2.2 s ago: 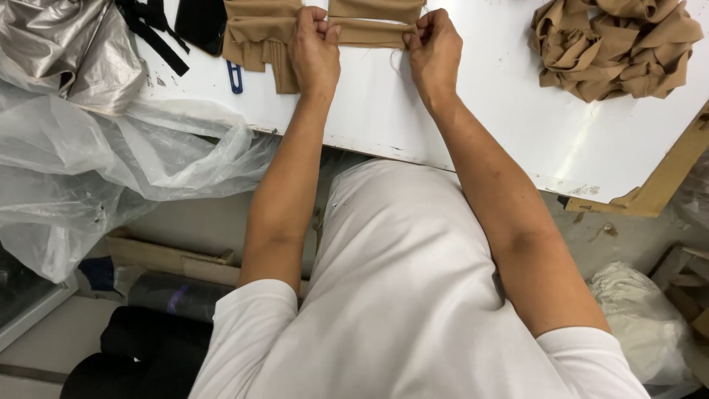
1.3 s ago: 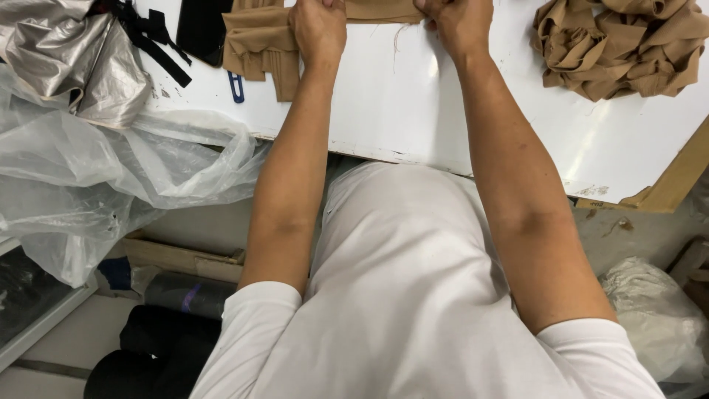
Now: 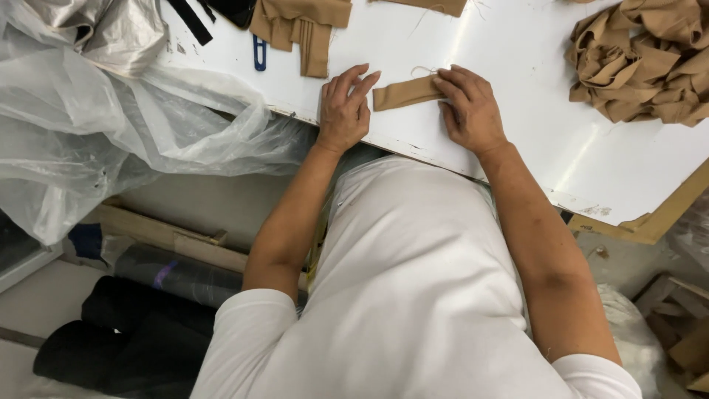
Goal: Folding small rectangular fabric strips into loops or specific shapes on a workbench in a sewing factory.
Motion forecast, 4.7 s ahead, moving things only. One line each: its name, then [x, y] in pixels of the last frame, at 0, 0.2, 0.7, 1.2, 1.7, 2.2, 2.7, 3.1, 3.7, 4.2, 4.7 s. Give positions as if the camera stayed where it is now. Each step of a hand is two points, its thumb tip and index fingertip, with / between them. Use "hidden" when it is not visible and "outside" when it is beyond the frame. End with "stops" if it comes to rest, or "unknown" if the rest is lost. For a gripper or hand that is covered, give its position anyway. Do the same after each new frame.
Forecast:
tan fabric loop: [407, 93] [405, 91] [401, 92] [303, 33] [303, 28] [409, 18] [421, 11] stops
heap of tan fabric strips: [640, 61] [640, 61] [640, 61] [640, 61] [640, 61] [640, 61] [640, 61] [625, 75] [630, 82] [629, 72] [655, 82]
left hand: [358, 98]/[379, 75] [369, 112]/[388, 102] [361, 86]/[368, 82] [259, 16]/[263, 17] [258, 11]/[263, 12] [364, 11]/[366, 11] [389, 37]/[384, 28] [482, 110]/[480, 105] [516, 97]/[508, 92] outside outside/[704, 38]
right hand: [446, 100]/[436, 80] [452, 92]/[437, 82] [438, 81]/[432, 81] [335, 34]/[341, 35] [339, 26]/[346, 31] [451, 19]/[455, 22] [541, 111]/[546, 104] [685, 112]/outside [651, 168]/[687, 154] [640, 153]/[657, 144] [682, 137]/[681, 116]

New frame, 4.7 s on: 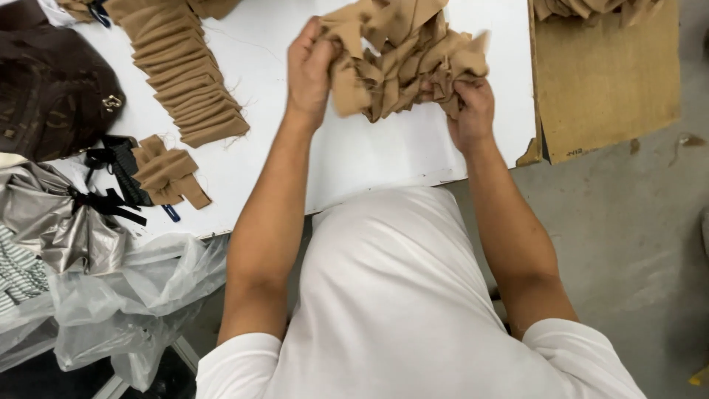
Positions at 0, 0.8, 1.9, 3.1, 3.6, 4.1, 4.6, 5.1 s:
heap of tan fabric strips: [401, 58] [389, 52] [411, 86] stops
tan fabric loop: hidden hidden [282, 70] [365, 181] [346, 199] [347, 227] [305, 224] [281, 229]
left hand: [336, 42]/[334, 47] [362, 84]/[358, 67] [252, 81]/[248, 72] [354, 197]/[347, 164] [307, 179]/[316, 191] [329, 227]/[333, 223] [274, 216]/[277, 225] [248, 212]/[259, 211]
right hand: [452, 83]/[437, 70] [425, 75]/[432, 69] [475, 136]/[474, 129] [404, 148]/[392, 155] [365, 200]/[364, 193] [380, 206]/[376, 206] [339, 210]/[338, 212] [308, 235]/[303, 220]

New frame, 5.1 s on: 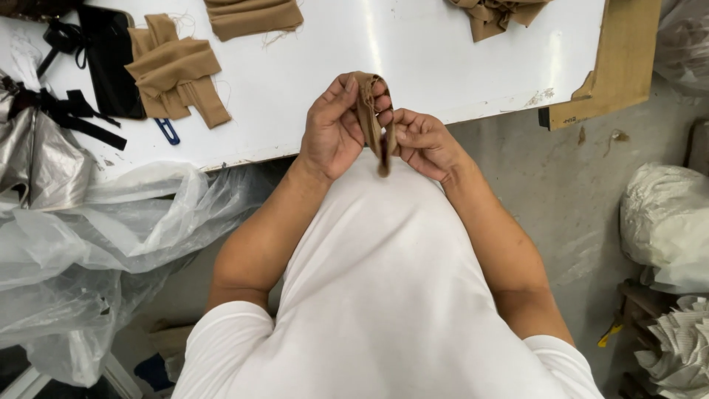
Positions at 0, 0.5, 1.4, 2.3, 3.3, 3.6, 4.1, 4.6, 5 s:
tan fabric loop: [374, 120] [397, 87] [315, 94] [257, 18] [260, 41] [293, 62] [333, 87] [229, 133] [201, 111]
left hand: [355, 82]/[368, 83] [351, 85]/[358, 82] [289, 95]/[272, 90] [229, 39]/[220, 25] [223, 27]/[224, 36] [228, 35]/[228, 53] [301, 115]/[304, 109] [175, 136]/[170, 126] [175, 122]/[155, 111]
right hand: [395, 135]/[384, 122] [437, 85]/[453, 38] [352, 90]/[351, 80] [308, 15]/outside [302, 29]/[308, 29] [353, 60]/[343, 54] [361, 69]/[367, 15] [280, 126]/[242, 86] [225, 94]/[232, 91]

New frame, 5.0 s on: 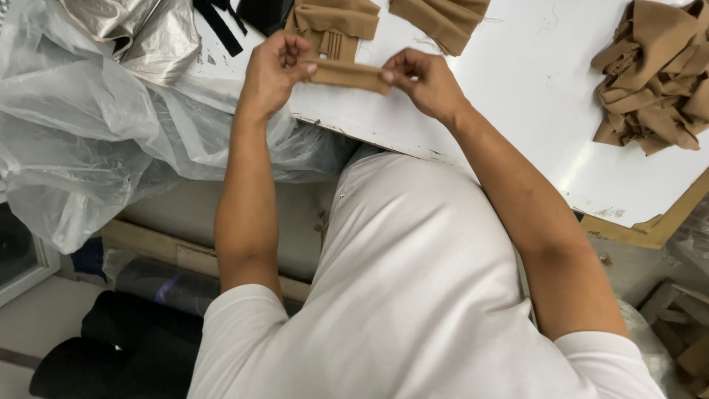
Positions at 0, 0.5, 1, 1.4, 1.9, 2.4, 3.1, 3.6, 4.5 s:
heap of tan fabric strips: [654, 78] [654, 78] [654, 78] [680, 110] [660, 116] stops
tan fabric loop: [348, 75] [343, 45] stops
tan fabric loop: hidden hidden hidden hidden [685, 139] [598, 158] [608, 177] [625, 187] [535, 197]
tan fabric loop: hidden hidden hidden hidden [629, 129] [562, 149] [528, 91] [535, 80] [535, 80]
left hand: [316, 69]/[307, 51] [307, 30]/[299, 22] [286, 52]/[286, 46] [402, 102]/[413, 103] [533, 142]/[540, 103] [580, 133]/[560, 139] [506, 83]/[533, 47] [631, 154]/[626, 155] [518, 173]/[529, 155]
right hand: [382, 74]/[387, 75] [372, 50]/[378, 29] [527, 105]/[530, 96] [635, 68]/[703, 52] outside/[708, 134] [621, 149]/[610, 173] [643, 179]/[634, 197] [662, 190]/[645, 200] [588, 221]/[587, 191]

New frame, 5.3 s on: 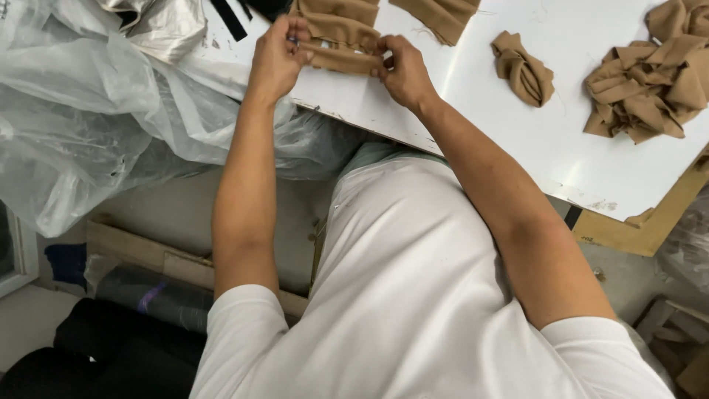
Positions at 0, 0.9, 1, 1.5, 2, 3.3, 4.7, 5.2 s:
tan fabric loop: [523, 70] [506, 79] [507, 87] [499, 118] [548, 125] [564, 138] [550, 145] [513, 134]
left hand: [309, 53]/[307, 26] [470, 93]/[477, 68] [490, 96]/[502, 72] [489, 109]/[479, 116] [587, 75]/[540, 93] [590, 125]/[602, 115] [582, 88]/[573, 106] [566, 77]/[540, 109]
right hand: [377, 69]/[375, 54] [515, 104]/[521, 115] [515, 112]/[511, 122] [522, 147]/[541, 128] [585, 141]/[573, 152] [546, 157]/[548, 143] [570, 171]/[566, 153] [503, 157]/[513, 153]

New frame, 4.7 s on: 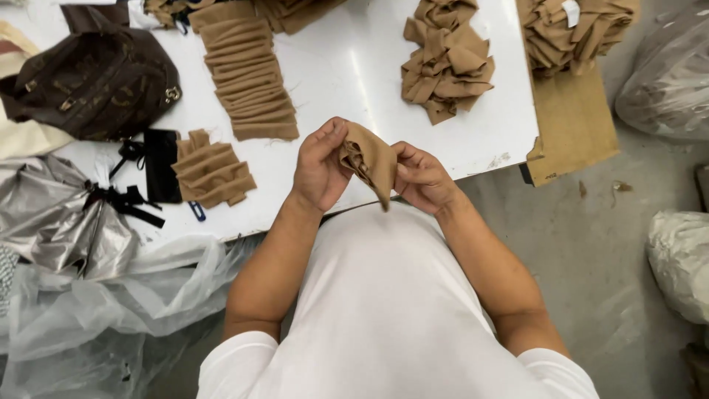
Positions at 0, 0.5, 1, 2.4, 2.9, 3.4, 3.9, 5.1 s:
tan fabric loop: [370, 162] [344, 170] [342, 159] [290, 152] [291, 129] [282, 138] [287, 133] [287, 133]
left hand: [342, 124]/[349, 136] [321, 127]/[321, 155] [302, 157]/[307, 173] [258, 155]/[255, 152] [259, 134]/[257, 129] [240, 146]/[238, 140] [303, 183]/[307, 176] [324, 180]/[322, 175]
right hand: [397, 169]/[387, 158] [357, 186]/[363, 178] [382, 157]/[379, 152] [308, 149]/[306, 144] [311, 123]/[305, 114] [300, 134]/[303, 111] [349, 119]/[350, 102] [388, 178]/[389, 157]

